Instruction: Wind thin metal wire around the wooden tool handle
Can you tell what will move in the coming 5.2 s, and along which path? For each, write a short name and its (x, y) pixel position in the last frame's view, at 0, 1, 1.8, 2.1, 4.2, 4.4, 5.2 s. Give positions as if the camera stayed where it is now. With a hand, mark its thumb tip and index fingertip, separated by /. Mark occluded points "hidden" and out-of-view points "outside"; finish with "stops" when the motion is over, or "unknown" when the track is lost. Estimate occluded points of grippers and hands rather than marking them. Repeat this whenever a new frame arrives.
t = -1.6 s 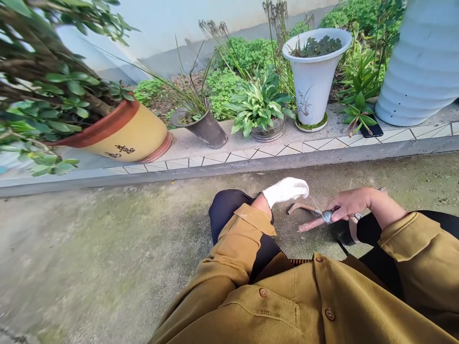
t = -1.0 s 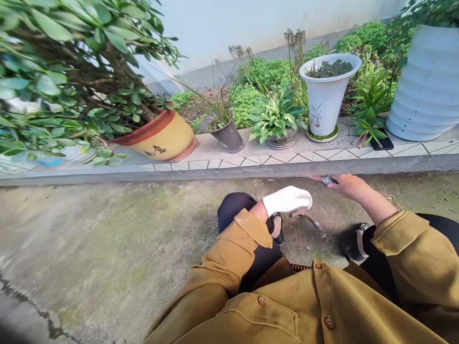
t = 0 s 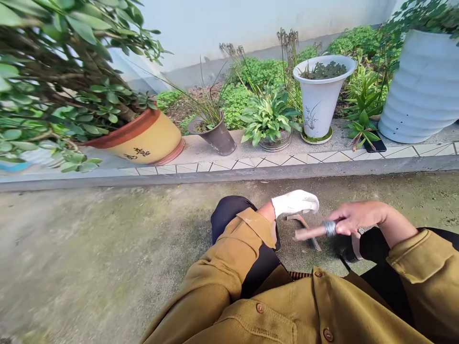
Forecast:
wooden tool handle with wire coil: (334, 227) (343, 207) (345, 186) (343, 185) (341, 203) (344, 198) (350, 184)
thin metal wire: (323, 219) (336, 205) (339, 184) (337, 185) (334, 202) (331, 185) (343, 181)
short curved wooden stick: (306, 225) (307, 218) (313, 218) (316, 218) (312, 218) (302, 219) hidden
right hand: (337, 228)/(340, 230) (345, 211)/(347, 217) (344, 191)/(343, 200) (340, 187)/(344, 189) (340, 207)/(341, 213) unknown

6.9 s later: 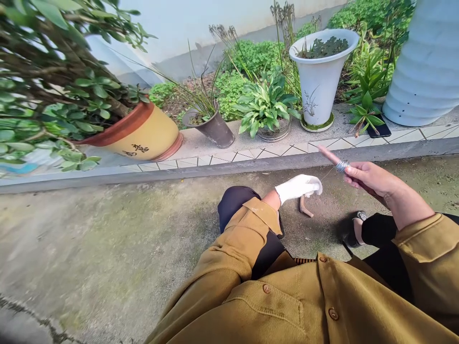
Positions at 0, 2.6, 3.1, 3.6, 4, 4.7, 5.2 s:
wooden tool handle with wire coil: (346, 170) (344, 174) (344, 184) (336, 187) (350, 182) (335, 213) (343, 178)
thin metal wire: (331, 173) (337, 174) (338, 183) (328, 186) (343, 179) (326, 207) (335, 178)
short curved wooden stick: (303, 206) (295, 208) (296, 205) (296, 203) (297, 202) (291, 206) (293, 209)
left hand: (322, 190)/(321, 195) (324, 203)/(319, 206) unknown
right hand: (341, 171)/(346, 181) (340, 177)/(346, 180) (341, 190)/(342, 195) (331, 190)/(335, 190) (345, 185)/(350, 193) (334, 217)/(341, 219) (337, 180)/(343, 183)

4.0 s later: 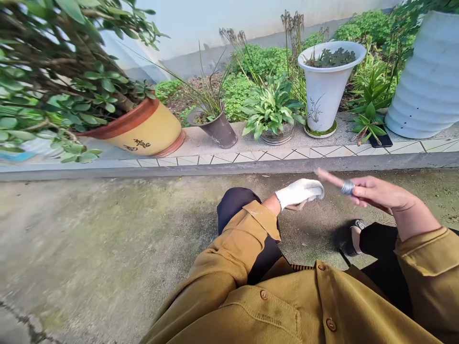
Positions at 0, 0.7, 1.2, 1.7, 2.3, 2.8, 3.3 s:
wooden tool handle with wire coil: (352, 190) (336, 221) (343, 186) (347, 186) (336, 222) (346, 183) (336, 207)
thin metal wire: (345, 187) (326, 214) (336, 186) (339, 184) (328, 219) (339, 182) (330, 206)
short curved wooden stick: (298, 207) (292, 212) (294, 214) (299, 213) (305, 211) (308, 214) (308, 214)
left hand: (324, 198)/(322, 203) (322, 205)/(319, 208) (329, 207)/(327, 209) unknown
right hand: (347, 193)/(351, 202) (334, 225)/(341, 227) (338, 188)/(344, 191) (343, 190)/(349, 200) (342, 224)/(346, 222) (340, 185)/(346, 191) (337, 205)/(342, 211)

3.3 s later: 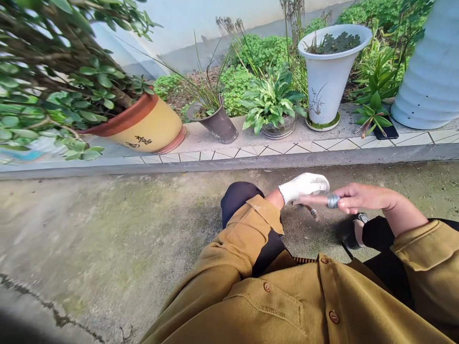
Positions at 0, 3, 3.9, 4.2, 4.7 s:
wooden tool handle with wire coil: (338, 202) (337, 219) (358, 180) (357, 167) (354, 178)
thin metal wire: (332, 201) (329, 216) (350, 177) (344, 178) (347, 175)
left hand: (328, 190)/(326, 194) (326, 203)/(320, 204) (332, 185)/(329, 191) (336, 200)/(332, 206) (328, 188)/(325, 194)
right hand: (339, 199)/(344, 205) (341, 221)/(346, 222) (356, 185)/(359, 194) (350, 169)/(354, 177) (352, 183)/(354, 193)

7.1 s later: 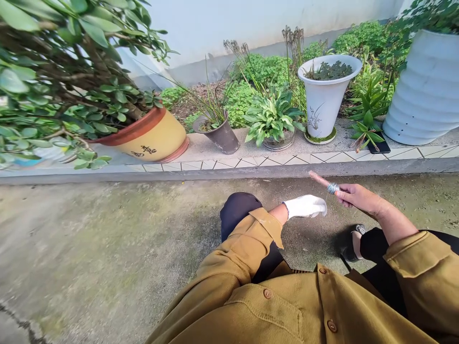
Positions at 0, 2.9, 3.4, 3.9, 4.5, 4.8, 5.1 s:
wooden tool handle with wire coil: (337, 192) (334, 224) (346, 189) (344, 189) (339, 215) (334, 220) (345, 180)
thin metal wire: (331, 190) (326, 221) (339, 188) (337, 186) (332, 215) (326, 212) (335, 188)
short curved wooden stick: hidden (304, 216) (313, 218) (304, 214) (304, 225) stops
left hand: (331, 208)/(332, 207) (321, 200)/(317, 204) (326, 211)/(323, 216) (323, 200)/(323, 207) (324, 209)/(319, 214) (323, 198)/(322, 202) (330, 208)/(328, 214)
right hand: (333, 193)/(339, 199) (338, 230)/(342, 229) (342, 193)/(348, 197) (342, 191)/(343, 199) (335, 222)/(343, 221) (336, 225)/(339, 227) (341, 181)/(345, 190)

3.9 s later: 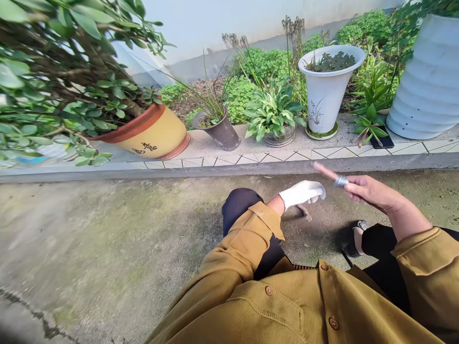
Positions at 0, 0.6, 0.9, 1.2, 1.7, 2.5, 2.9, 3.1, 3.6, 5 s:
wooden tool handle with wire coil: (345, 184) (339, 211) (335, 216) (347, 176) (339, 208) (334, 215) (349, 187) (346, 178) (341, 204) (337, 211)
thin metal wire: (339, 182) (332, 211) (327, 208) (336, 184) (333, 207) (325, 210) (342, 184) (334, 186) (335, 203) (330, 211)
short curved wooden stick: (304, 210) (304, 221) (304, 221) (306, 219) (305, 216) (301, 212) (301, 218) (302, 219) (302, 216) (297, 207)
left hand: (324, 196)/(323, 203) (324, 205)/(320, 210) (324, 194)/(323, 198) (330, 204)/(329, 210) (325, 194)/(324, 199) (321, 198)/(316, 202) (330, 199)/(327, 206) (331, 208)/(327, 211) (325, 197)/(322, 201) (320, 193)/(318, 197)
right hand: (343, 187)/(344, 195) (336, 218)/(344, 217) (336, 221)/(340, 223) (342, 177)/(346, 186) (342, 213)/(339, 215) (334, 222)/(336, 223) (347, 191)/(347, 197) (341, 179)/(346, 187) (342, 207)/(342, 211) (338, 219)/(339, 223)

